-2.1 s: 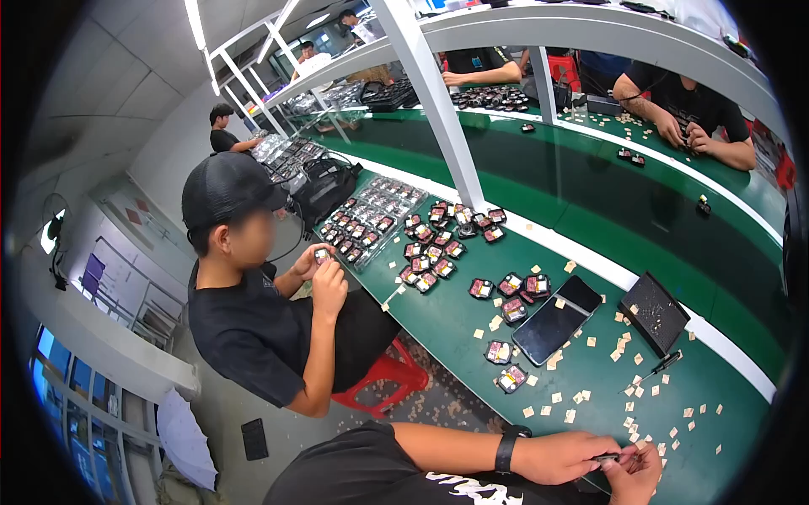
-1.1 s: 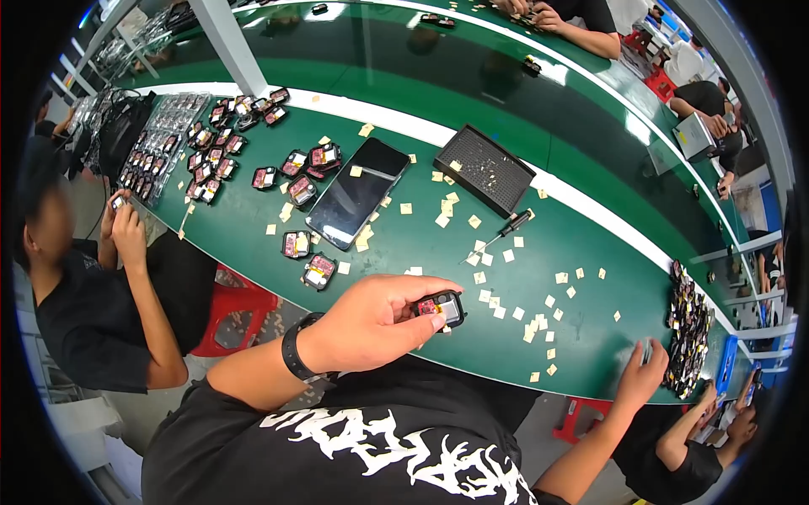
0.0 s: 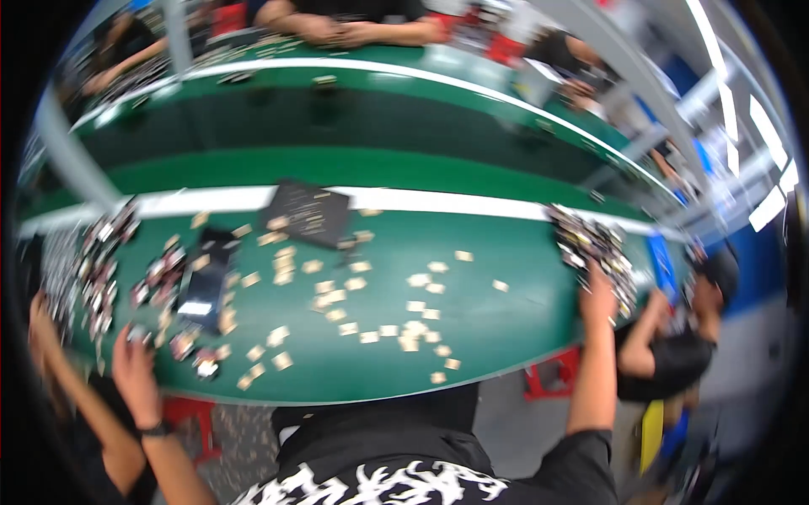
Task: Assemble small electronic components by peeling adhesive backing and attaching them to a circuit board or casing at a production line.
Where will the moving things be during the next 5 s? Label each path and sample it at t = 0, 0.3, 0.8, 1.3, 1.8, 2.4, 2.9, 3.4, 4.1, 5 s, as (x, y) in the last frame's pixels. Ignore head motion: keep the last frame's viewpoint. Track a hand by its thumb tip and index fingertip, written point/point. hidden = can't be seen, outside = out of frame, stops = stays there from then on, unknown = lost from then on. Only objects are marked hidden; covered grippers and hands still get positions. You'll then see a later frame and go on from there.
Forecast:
black watch casing with pink circuit board: (138, 336) (142, 320) (140, 322) (136, 322) (144, 324) stops
black watch casing with pink circuit board: hidden hidden hidden hidden (402, 347) (389, 359) (366, 383) (336, 412) (338, 369) (322, 353)
black watch casing with pink circuit board: hidden hidden hidden hidden (417, 311) (425, 287) stops
thin metal tweezers: hidden hidden hidden hidden hidden hidden (420, 365) (386, 418) hidden (360, 405)
left hand: (138, 339)/(133, 324) (135, 319)/(134, 308) (133, 320)/(127, 310) (133, 320)/(127, 311) (139, 320)/(129, 312) (131, 321)/(116, 309) (199, 358)/(193, 342) (341, 371)/(378, 381) (325, 353)/(335, 343) (321, 362)/(315, 341)
right hand: (592, 295)/(597, 263) (600, 293)/(600, 266) (593, 295)/(596, 273) (578, 301)/(579, 285) (414, 351)/(394, 348) (391, 374)/(380, 357) (413, 378)/(408, 366) (347, 431)/(335, 431) (382, 395)/(382, 375) (352, 391)/(343, 390)

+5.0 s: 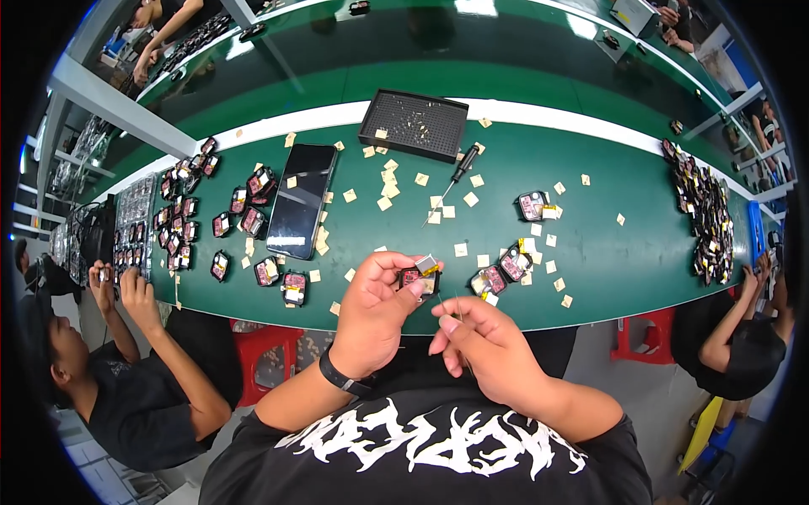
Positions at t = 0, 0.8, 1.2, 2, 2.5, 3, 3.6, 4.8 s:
black watch casing with pink circuit board: (420, 278) (422, 290) (430, 304) (426, 297) (424, 305) (442, 309) (428, 303) (213, 275)
black watch casing with pink circuit board: (514, 261) (514, 261) (514, 261) (514, 261) (514, 261) (514, 261) (514, 261) (538, 251)
thin metal tweezers: (458, 338) (456, 322) (473, 296) (476, 307) hidden hidden hidden hidden
left hand: (418, 289)/(413, 265) (416, 295)/(405, 271) (426, 310)/(422, 284) (426, 303)/(422, 277) (425, 315)/(421, 295) (437, 323)/(443, 282) (420, 309)/(431, 294) (198, 274)/(204, 276)
right hand: (450, 322)/(441, 320) (450, 325)/(470, 319) (450, 305)/(453, 287) (446, 310)/(453, 310) (438, 315)/(440, 308) (447, 316)/(463, 303) (470, 305)/(472, 283) (554, 251)/(555, 254)

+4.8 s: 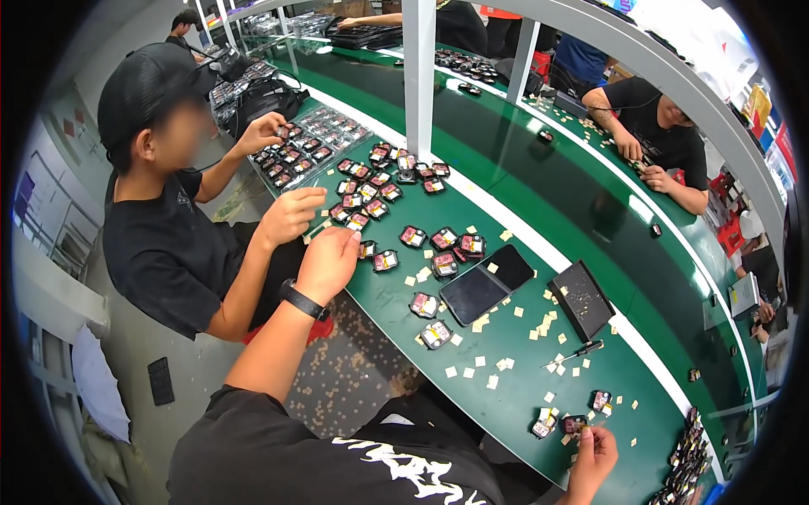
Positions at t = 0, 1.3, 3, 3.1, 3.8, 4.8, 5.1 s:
black watch casing with pink circuit board: (575, 424) (512, 396) (523, 401) (523, 402) (529, 406) (491, 391) (471, 352)
left hand: (358, 238)/(356, 242) (505, 402)/(523, 389) (520, 407)/(532, 398) (520, 408)/(531, 398) (519, 414)/(537, 401) (484, 397)/(498, 387) (464, 361)/(480, 341)
right hand: (587, 430)/(585, 433) (527, 434)/(536, 429) (532, 419)/(533, 419) (532, 419)/(533, 419) (527, 419)/(531, 416) (594, 418)/(616, 403) (591, 405)/(615, 388)

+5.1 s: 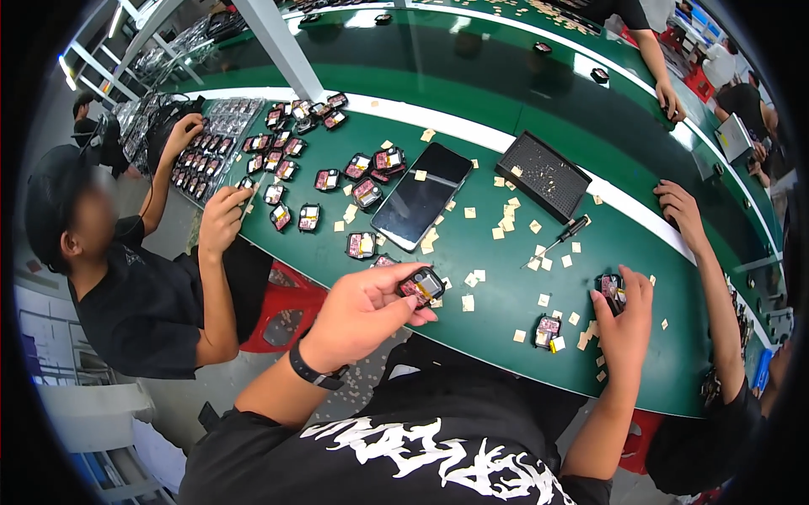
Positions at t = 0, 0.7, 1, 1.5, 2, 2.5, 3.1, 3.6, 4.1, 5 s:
black watch casing with pink circuit board: (421, 287) (418, 289) (357, 240) (336, 225) (329, 229) stops
black watch casing with pink circuit board: (613, 292) (616, 297) (618, 299) (625, 307) (515, 337) (494, 327) (500, 325) (488, 323) (494, 327) (510, 329)
thin metal tweezers: hidden hidden hidden hidden hidden hidden (519, 337) (520, 354) (519, 354) hidden
left hand: (418, 300)/(433, 269) (402, 306)/(422, 269) (354, 254)/(359, 230) (328, 227)/(314, 211) (490, 343)/(512, 310) (487, 336)/(511, 306) (483, 331)/(508, 296) (485, 333)/(507, 304) (488, 339)/(512, 311) (492, 344)/(525, 307)
right hand: (602, 298)/(624, 271) (607, 303)/(625, 278) (608, 305)/(627, 281) (609, 313)/(632, 293) (509, 360)/(532, 330) (527, 342)/(545, 375) (506, 344)/(510, 347) (509, 353)/(517, 349) (497, 357)/(510, 338) (507, 343)/(510, 338)

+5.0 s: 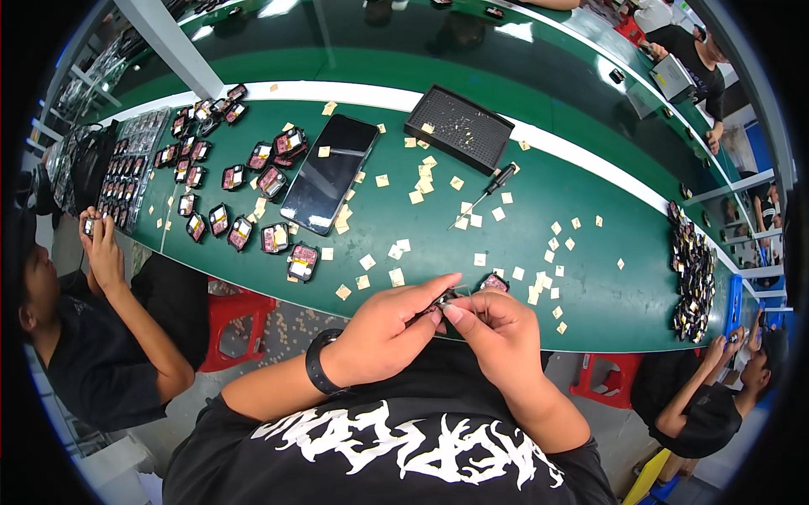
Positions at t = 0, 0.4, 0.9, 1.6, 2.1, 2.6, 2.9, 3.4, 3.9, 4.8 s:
black watch casing with pink circuit board: (445, 302) (448, 308) (434, 317) (364, 273) (327, 276) (337, 292) (360, 315) (368, 324) (235, 259) (213, 251)
black watch casing with pink circuit board: (493, 285) (493, 285) (493, 285) (493, 285) (495, 298) (480, 296) (480, 296) (480, 296) (480, 296) (443, 320)
thin metal tweezers: hidden hidden hidden hidden hidden hidden (378, 368) (370, 370) (405, 361) (470, 340)
left hand: (432, 319)/(460, 273) (430, 325)/(457, 281) (428, 333)/(444, 304) (362, 292)/(374, 256) (324, 304)/(334, 239) (327, 314)/(350, 258) (345, 334)/(373, 279) (355, 342)/(379, 300) (226, 260)/(231, 258) (437, 322)/(457, 296)
right hand: (449, 314)/(451, 308) (451, 309)/(458, 307) (446, 322)/(443, 312) (492, 313)/(518, 268) (484, 320)/(499, 273) (457, 333)/(457, 311) (402, 346)/(378, 331) (394, 349)/(380, 337) (485, 325)/(513, 277) (455, 347)/(456, 305)

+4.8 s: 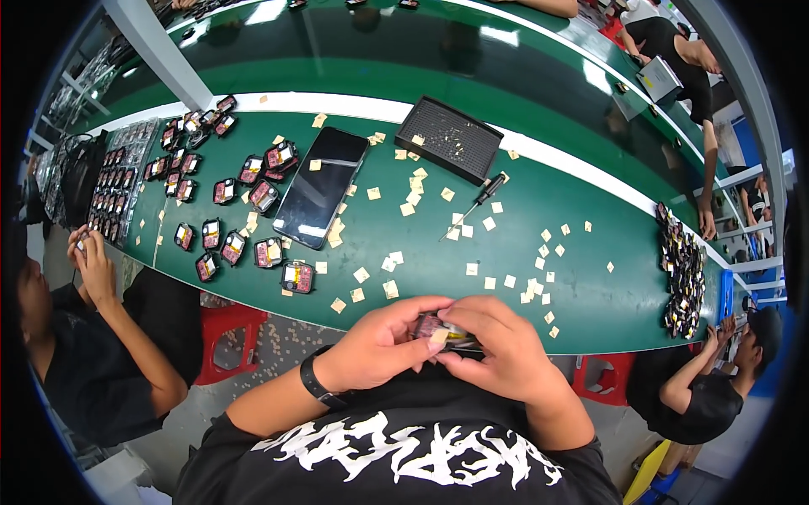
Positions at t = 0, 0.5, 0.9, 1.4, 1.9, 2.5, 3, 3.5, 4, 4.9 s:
black watch casing with pink circuit board: (439, 331) (432, 301) (426, 295) (429, 296) (427, 300) (427, 302) (424, 302) (420, 310) (428, 325) (334, 322)
thin metal tweezers: (465, 348) (460, 345) (457, 343) (459, 336) (468, 302) (468, 313) (467, 306) (466, 299) hidden hidden
left hand: (432, 332)/(450, 305) (428, 308)/(437, 283) (423, 306)/(425, 276) (422, 305)/(429, 280) (429, 302)/(438, 285) (427, 307)/(431, 291) (425, 312)/(431, 298) (421, 328)/(428, 300) (428, 329)/(440, 312) (331, 333)/(350, 287)
right hand: (450, 355)/(450, 315) (488, 297)/(486, 346) (449, 320)/(444, 318) (442, 319)/(451, 319) (447, 304)/(450, 280) (446, 312)/(444, 306) (438, 308)/(438, 302) (429, 316)/(440, 307) (442, 323)/(448, 315) (655, 294)/(669, 275)

